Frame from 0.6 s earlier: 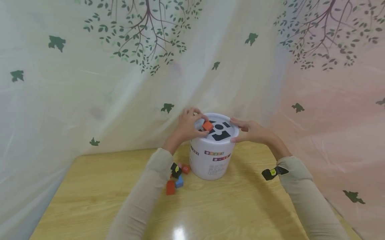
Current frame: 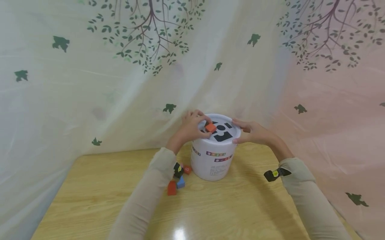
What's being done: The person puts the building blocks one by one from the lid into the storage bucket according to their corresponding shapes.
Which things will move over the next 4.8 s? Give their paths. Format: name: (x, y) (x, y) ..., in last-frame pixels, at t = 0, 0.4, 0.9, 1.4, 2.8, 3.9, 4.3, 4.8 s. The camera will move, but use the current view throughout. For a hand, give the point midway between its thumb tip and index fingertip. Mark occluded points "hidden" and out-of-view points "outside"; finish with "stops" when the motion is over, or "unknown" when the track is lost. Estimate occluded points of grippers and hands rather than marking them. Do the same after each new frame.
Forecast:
left hand: (211, 129) (212, 129) (211, 129) (211, 128) (182, 152) (182, 167) stops

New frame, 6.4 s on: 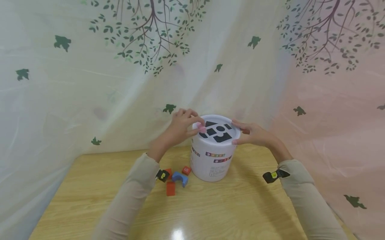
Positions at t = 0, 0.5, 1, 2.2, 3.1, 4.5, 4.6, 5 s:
left hand: (203, 129) (205, 130) (205, 132) (183, 138) (180, 163) (187, 168) (185, 167) (184, 164)

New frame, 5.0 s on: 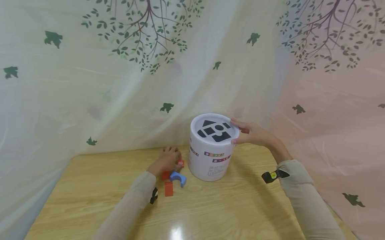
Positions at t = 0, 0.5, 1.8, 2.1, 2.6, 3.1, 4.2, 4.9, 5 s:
orange-red cube with white number: (180, 164) (180, 164) (177, 151) (179, 143) (186, 129) (202, 126) (209, 128) stops
left hand: (182, 164) (181, 165) (177, 151) (178, 144) (186, 131) (201, 127) (209, 129) stops

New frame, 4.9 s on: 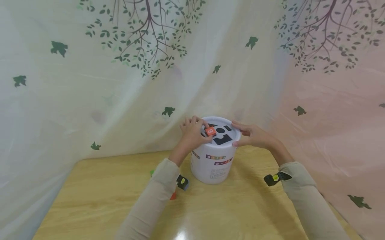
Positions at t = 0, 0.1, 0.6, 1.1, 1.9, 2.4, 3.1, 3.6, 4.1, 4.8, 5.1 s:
left hand: (210, 133) (209, 133) (210, 133) (210, 133) (208, 129) (187, 134) (167, 161) (166, 172) (165, 176) stops

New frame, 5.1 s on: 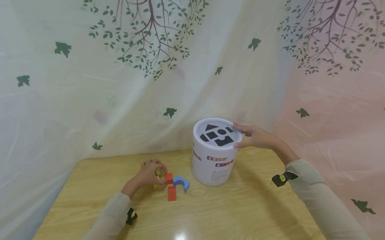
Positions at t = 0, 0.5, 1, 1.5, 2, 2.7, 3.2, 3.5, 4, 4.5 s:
plain orange-red cube block: (169, 179) (170, 178) (169, 176) (169, 161) (176, 146) (191, 128) (203, 126) (208, 127) (210, 128) (211, 131)
left hand: (166, 179) (167, 178) (167, 175) (166, 162) (174, 147) (188, 129) (200, 127) (206, 129) (208, 130) (208, 132)

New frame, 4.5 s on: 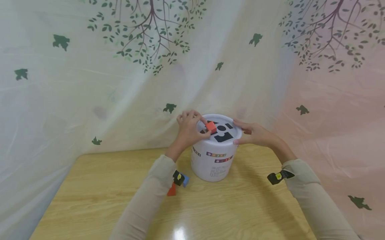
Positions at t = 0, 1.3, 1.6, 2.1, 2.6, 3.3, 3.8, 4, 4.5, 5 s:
left hand: (208, 128) (209, 130) (209, 131) (209, 131) (209, 129) (191, 134) (185, 159) (183, 169) (181, 177) (181, 177)

